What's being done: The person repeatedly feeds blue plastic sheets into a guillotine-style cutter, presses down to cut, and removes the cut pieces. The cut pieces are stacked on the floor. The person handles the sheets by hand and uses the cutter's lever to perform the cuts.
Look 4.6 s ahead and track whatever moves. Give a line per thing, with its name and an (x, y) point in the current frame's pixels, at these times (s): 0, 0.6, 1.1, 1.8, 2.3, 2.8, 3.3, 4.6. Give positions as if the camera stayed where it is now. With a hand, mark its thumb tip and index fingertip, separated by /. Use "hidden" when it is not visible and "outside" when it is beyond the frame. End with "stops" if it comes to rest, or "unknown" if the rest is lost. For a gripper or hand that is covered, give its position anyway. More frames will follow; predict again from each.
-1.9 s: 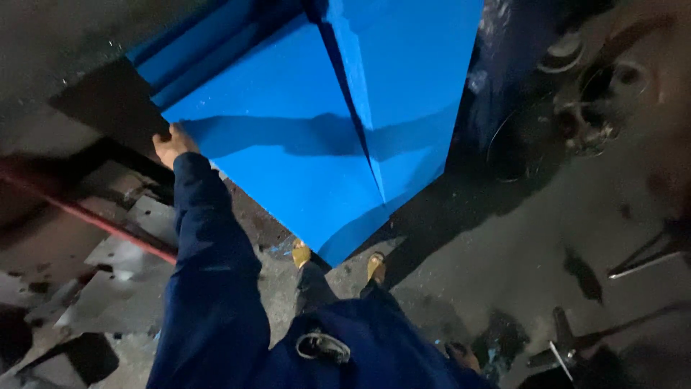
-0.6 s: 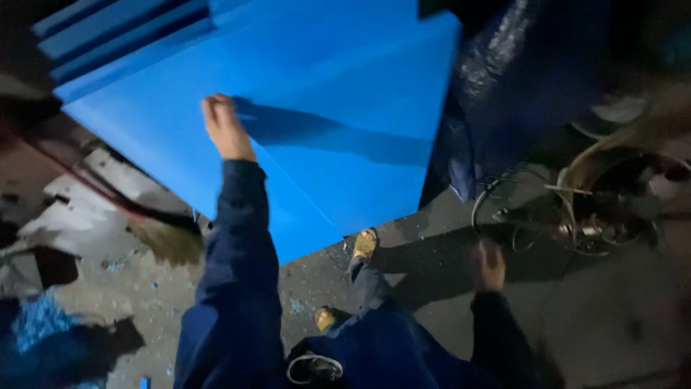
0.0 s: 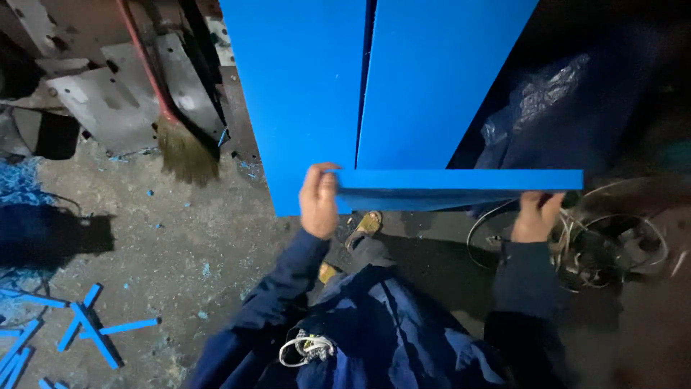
long blue plastic sheet: (443, 189) (294, 267) (305, 320) (290, 308) outside outside outside outside
left hand: (327, 174)/(334, 170) (149, 244)/(153, 241) (153, 309)/(154, 303) (107, 350)/(104, 362) outside outside outside outside
right hand: (535, 191)/(558, 175) (356, 275)/(350, 247) (403, 246)/(403, 259) (375, 269)/(370, 273) (225, 268)/(222, 266) outside outside outside

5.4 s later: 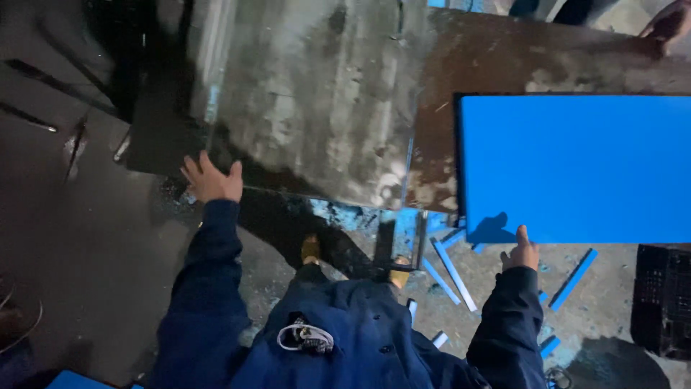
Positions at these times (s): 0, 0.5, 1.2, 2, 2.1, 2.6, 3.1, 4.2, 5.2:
long blue plastic sheet: (599, 168) outside outside outside outside hidden hidden hidden hidden
left hand: (236, 163)/(203, 151) (207, 87)/(183, 80) (209, 82)/(183, 83) (206, 79)/(181, 80) stops
right hand: (520, 229)/(517, 232) (383, 231)/(410, 228) (388, 238)/(402, 239) (353, 202)/(390, 179) (350, 203)/(391, 178) (340, 199)/(387, 176) (346, 201)/(392, 179) stops

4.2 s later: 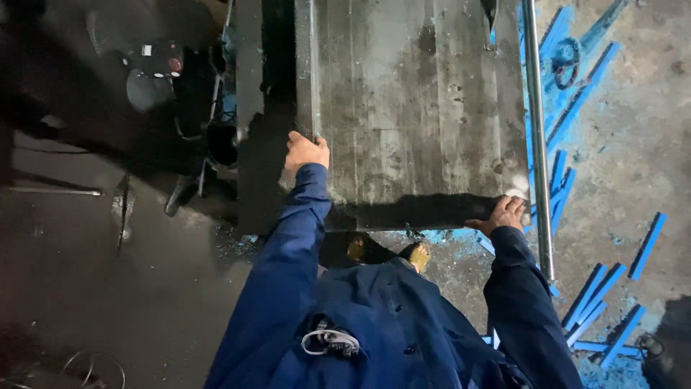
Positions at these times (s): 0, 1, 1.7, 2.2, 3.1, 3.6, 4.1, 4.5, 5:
left hand: (317, 138)/(296, 139) (318, 138)/(295, 139) (318, 137)/(293, 136) (318, 136)/(294, 139) (315, 137)/(288, 141) (318, 135)/(290, 116) (319, 139)/(290, 117) (323, 141)/(291, 120) (381, 198)/(373, 159)
right hand: (466, 224)/(512, 194) (464, 225)/(512, 194) (465, 219)/(510, 194) (435, 189)/(453, 153) (438, 186)/(452, 153) (433, 191)/(453, 153) stops

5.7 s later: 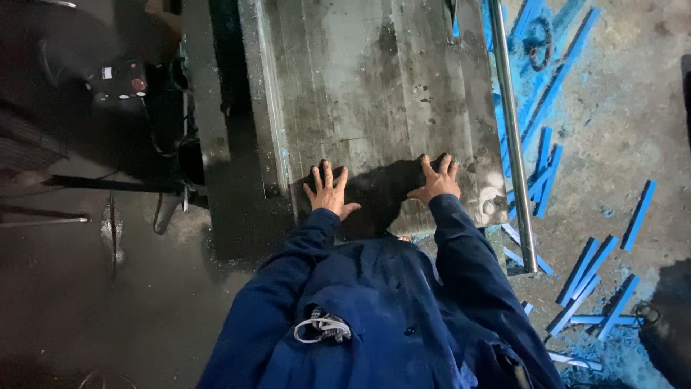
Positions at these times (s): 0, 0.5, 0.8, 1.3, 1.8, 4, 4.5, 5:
long blue plastic sheet: hidden hidden hidden (280, 9) hidden outside (464, 20) (474, 42)
short blue plastic panel: hidden hidden hidden hidden hidden (373, 50) (372, 59) (372, 76)
left hand: (358, 209)/(345, 168) (357, 209)/(344, 169) (358, 208)/(345, 168) (358, 207)/(346, 169) (359, 207)/(346, 168) (358, 21)/(340, 5) (360, 43)/(343, 19) (363, 78)/(347, 54)

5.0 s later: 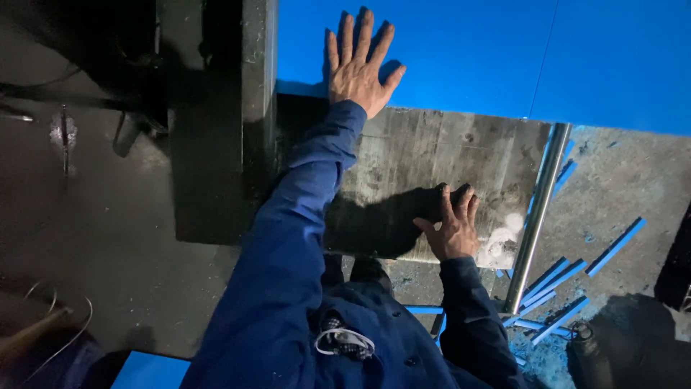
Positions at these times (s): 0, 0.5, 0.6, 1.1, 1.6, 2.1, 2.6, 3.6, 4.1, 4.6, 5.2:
long blue plastic sheet: (561, 59) outside stops
short blue plastic panel: (410, 52) (408, 91) (405, 102) (394, 162) (401, 166) (432, 175) (516, 148) outside stops
left hand: (401, 69)/(389, 26) (397, 133)/(387, 95) (393, 162)/(383, 124) (316, 238)/(278, 214) (305, 235)/(271, 221) (344, 240)/(310, 217) (414, 227)/(385, 199) (459, 167)/(455, 147) (275, 142)/(230, 116) (274, 158)/(234, 126) (271, 154)/(232, 122)
right hand: (415, 221)/(446, 185) (431, 213)/(450, 197) (434, 224)/(452, 210) (480, 251)/(499, 255) (495, 254)/(505, 255) (533, 245)/(535, 251) (620, 223)/(614, 225) (537, 285)/(544, 282) (479, 264)/(519, 256) (466, 261)/(514, 256) (464, 256)/(516, 252)

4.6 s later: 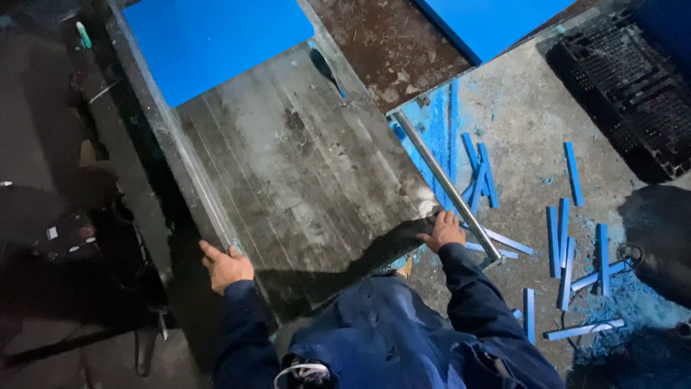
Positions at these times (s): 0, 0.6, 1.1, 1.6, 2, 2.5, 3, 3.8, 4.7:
left hand: (234, 248)/(198, 242) (232, 248)/(197, 241) (235, 246)/(194, 242) (237, 243)/(194, 241) (238, 244)/(193, 242) (306, 254)/(285, 232) (315, 266)/(293, 236) stops
right hand: (418, 237)/(444, 211) (417, 236)/(445, 208) (417, 236)/(445, 208) (417, 235)/(445, 206) (418, 236)/(444, 207) (382, 234)/(391, 200) (368, 241)/(369, 205) stops

